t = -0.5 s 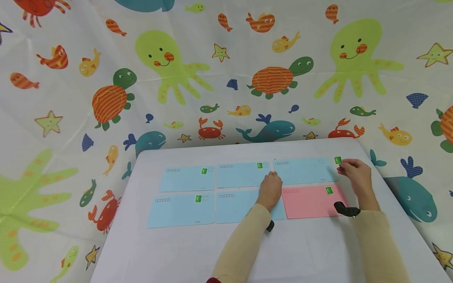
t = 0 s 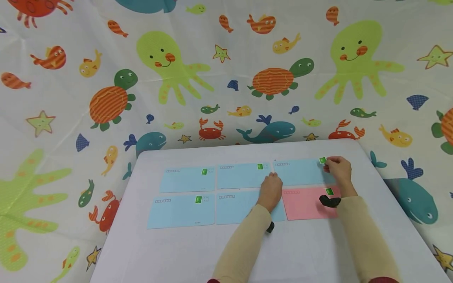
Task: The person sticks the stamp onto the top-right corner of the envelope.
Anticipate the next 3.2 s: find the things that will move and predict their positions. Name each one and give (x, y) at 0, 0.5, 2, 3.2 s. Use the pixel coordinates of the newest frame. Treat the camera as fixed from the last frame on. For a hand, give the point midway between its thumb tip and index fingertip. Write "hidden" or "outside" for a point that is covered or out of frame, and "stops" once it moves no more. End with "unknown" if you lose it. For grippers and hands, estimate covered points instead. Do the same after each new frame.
right hand: (325, 160) (318, 162) (316, 163) unknown

